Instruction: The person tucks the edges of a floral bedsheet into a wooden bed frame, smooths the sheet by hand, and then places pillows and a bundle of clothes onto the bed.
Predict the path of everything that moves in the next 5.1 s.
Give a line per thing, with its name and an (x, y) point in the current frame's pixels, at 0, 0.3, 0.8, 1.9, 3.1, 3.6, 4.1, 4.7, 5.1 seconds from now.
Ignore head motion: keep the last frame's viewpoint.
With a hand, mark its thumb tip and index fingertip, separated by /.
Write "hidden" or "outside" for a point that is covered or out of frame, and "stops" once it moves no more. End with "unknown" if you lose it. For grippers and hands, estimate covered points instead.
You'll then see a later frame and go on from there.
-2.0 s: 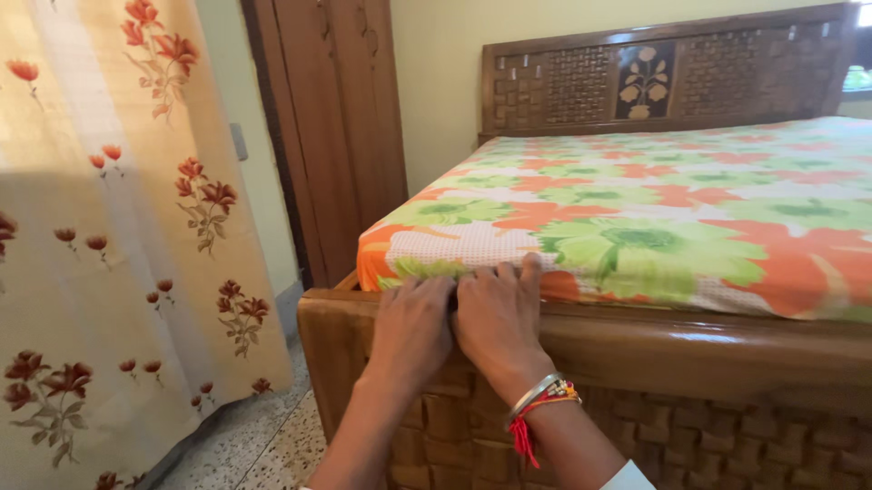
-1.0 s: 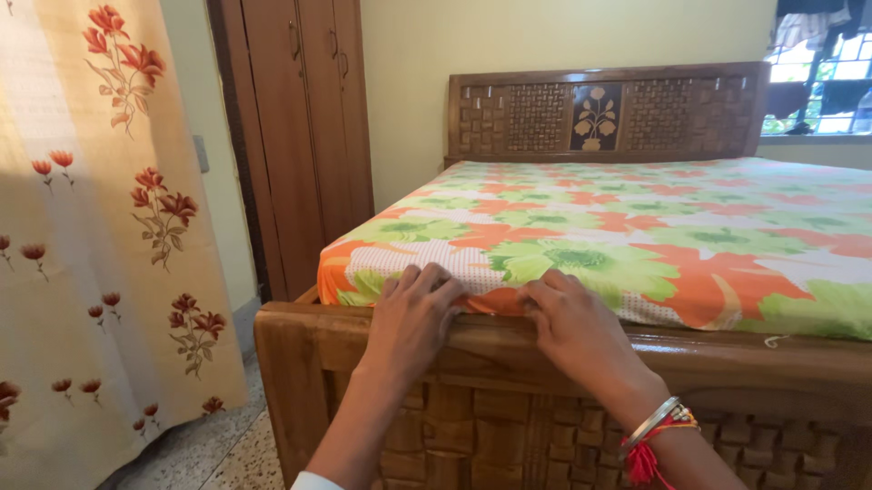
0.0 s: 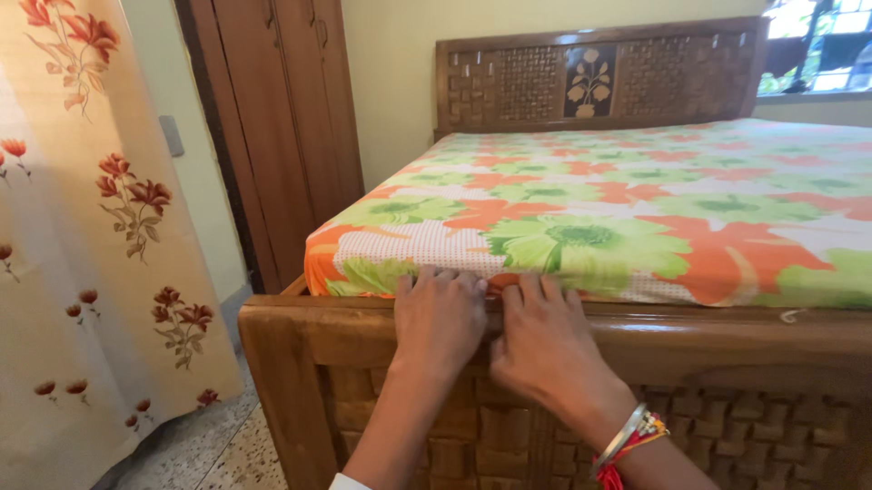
floral bedsheet: (613, 185) (611, 180) (619, 175) (628, 180) (660, 176) (649, 183) (642, 179) (634, 176) (625, 179)
left hand: (481, 286)/(469, 293) (490, 351)/(463, 286) (496, 299)/(488, 288) (590, 309)/(582, 297) (613, 321)/(602, 306) (651, 356)/(638, 286) (644, 377)/(636, 308) (632, 326)/(592, 285) (610, 291)/(583, 281)
right hand: (509, 340)/(510, 299) (522, 364)/(542, 280) (550, 312)/(553, 287) (614, 313)/(605, 293) (695, 321)/(672, 301) (659, 362)/(654, 292) (659, 378)/(653, 298) (734, 310)/(709, 289) (724, 298)/(709, 283)

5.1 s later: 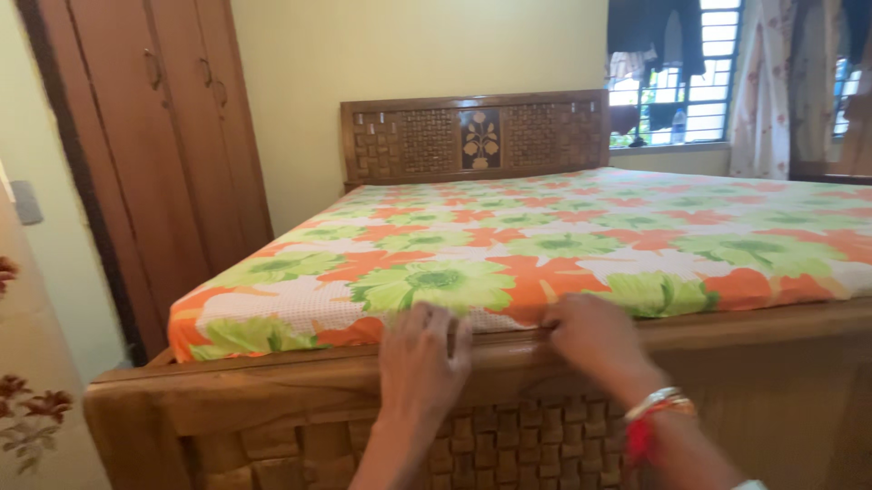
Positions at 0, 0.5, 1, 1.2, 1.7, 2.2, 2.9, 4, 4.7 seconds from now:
floral bedsheet: (497, 227) (494, 220) (485, 212) (468, 208) (446, 186) (513, 286) stops
left hand: (468, 331)/(449, 324) (391, 262)/(377, 252) (370, 273)/(358, 264) (290, 268)/(273, 264) (348, 283)/(330, 269) (355, 274)/(343, 262) (449, 55)/(432, 44) (716, 69)/(691, 63) (871, 104)/(834, 95)
right hand: (561, 324)/(551, 313) (528, 264)/(538, 254) (447, 271)/(440, 258) (471, 237)/(465, 233) (435, 287)/(448, 273) (404, 244)/(413, 232) (456, 97)/(467, 87) (717, 84)/(716, 72) outside/(867, 96)

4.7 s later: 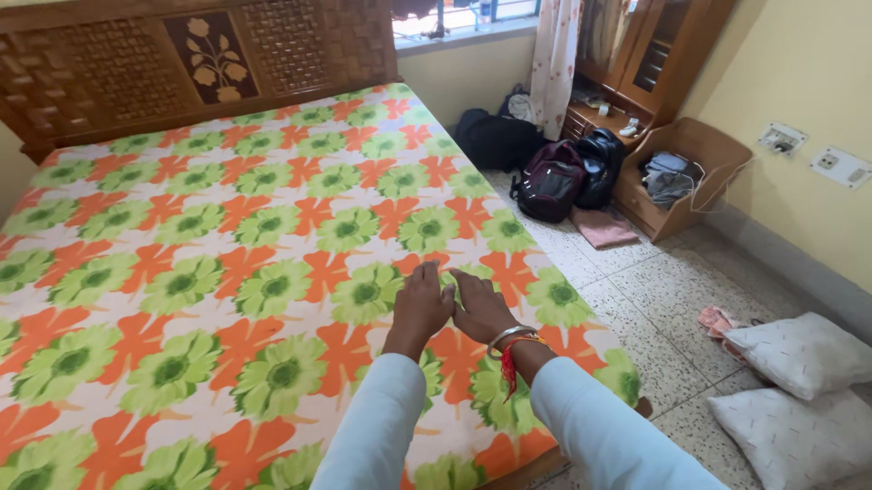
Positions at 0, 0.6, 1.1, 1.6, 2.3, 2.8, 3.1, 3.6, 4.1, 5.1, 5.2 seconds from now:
white pillow with red dashes: (804, 354) (804, 354) (804, 354) (804, 354) (804, 354) (804, 354) (804, 354) (811, 325) (812, 322) (776, 301) (765, 292)
left hand: (451, 289)/(436, 263) (525, 249)/(508, 227) (624, 247)/(606, 222) (736, 250)/(717, 226) (774, 267)/(763, 250) (790, 313)/(780, 295) (787, 341)/(773, 324) (791, 342)/(758, 342) (790, 330)/(755, 328) (706, 287)/(701, 292) (694, 283)/(690, 287)
right hand: (449, 303)/(455, 271) (528, 263)/(529, 231) (627, 267)/(625, 230) (739, 264)/(740, 231) (775, 278)/(791, 256) (797, 324)/(811, 308) (800, 347)/(818, 335) (800, 344)/(822, 365) (828, 341)/(838, 342) (820, 316)/(819, 304) (809, 310)/(808, 297)

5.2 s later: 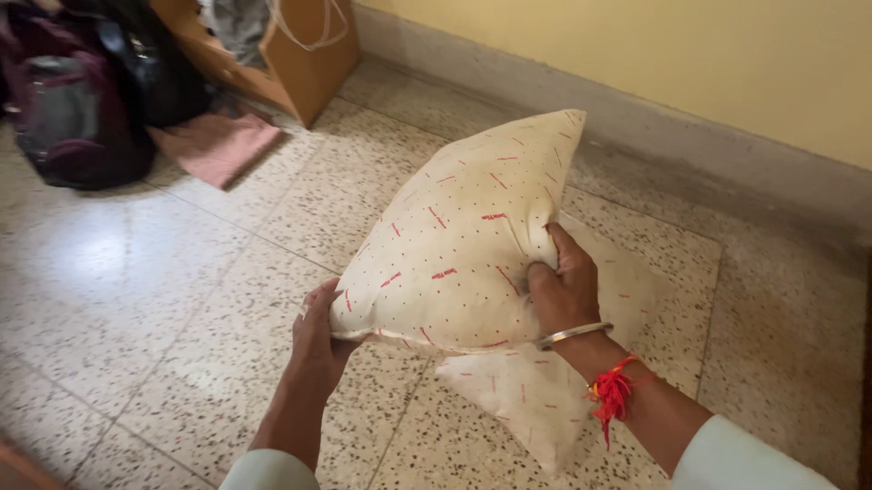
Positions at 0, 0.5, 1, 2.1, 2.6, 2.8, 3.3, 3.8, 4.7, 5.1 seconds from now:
white pillow with red dashes: (461, 242) (289, 268) outside hidden hidden hidden hidden hidden hidden hidden
white pillow with red dashes: (545, 381) (545, 381) (545, 381) (545, 381) (545, 381) (545, 381) (545, 381) (545, 381) (591, 318) (585, 332)
left hand: (330, 284)/(340, 281) (142, 364)/(155, 338) outside unknown
right hand: (540, 267)/(531, 227) (394, 288)/(371, 245) (185, 329)/(133, 275) unknown

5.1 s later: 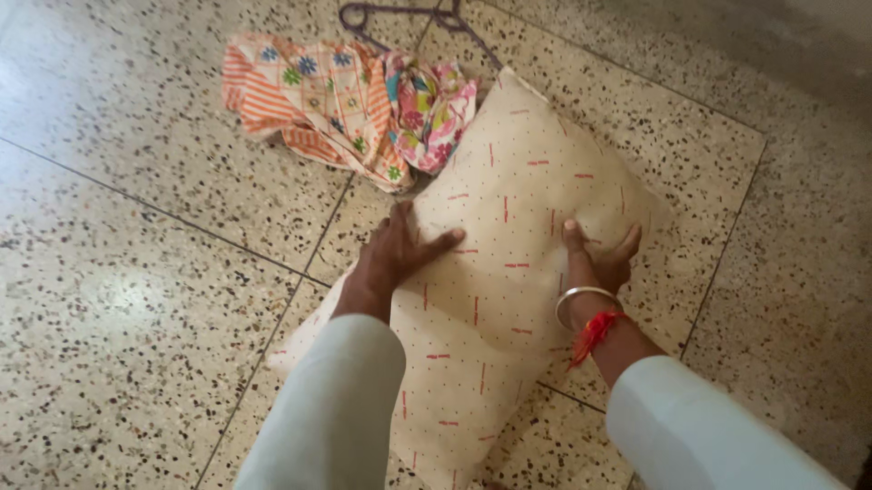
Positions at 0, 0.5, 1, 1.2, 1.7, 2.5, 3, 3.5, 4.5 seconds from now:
white pillow with red dashes: (484, 272) (489, 260) (404, 312) (231, 444) outside hidden hidden hidden hidden
left hand: (461, 241)/(407, 205) (435, 198)/(412, 182) (243, 147)/(256, 167) outside outside unknown
right hand: (568, 228)/(635, 223) (577, 196)/(657, 185) (560, 136)/(664, 88) (438, 112)/(557, 15) unknown

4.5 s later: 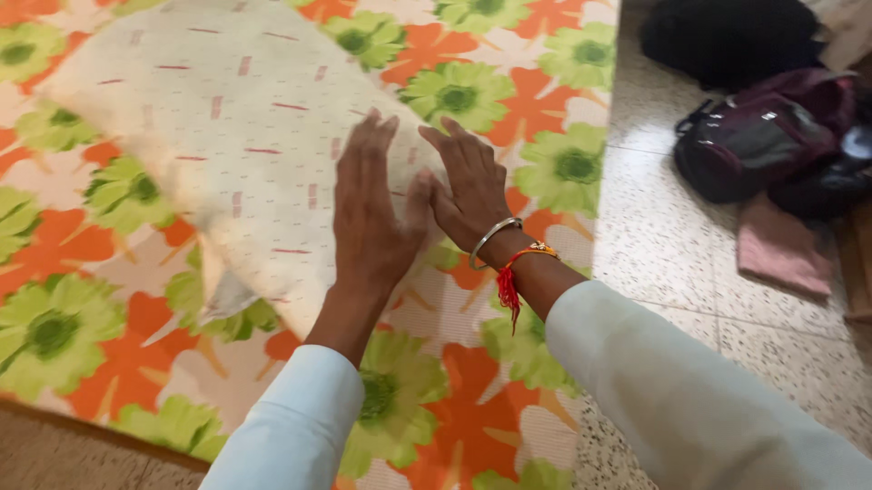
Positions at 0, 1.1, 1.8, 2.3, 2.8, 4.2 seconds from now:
left hand: (420, 176)/(390, 122) outside outside outside outside outside
right hand: (424, 177)/(425, 126) outside outside outside outside outside

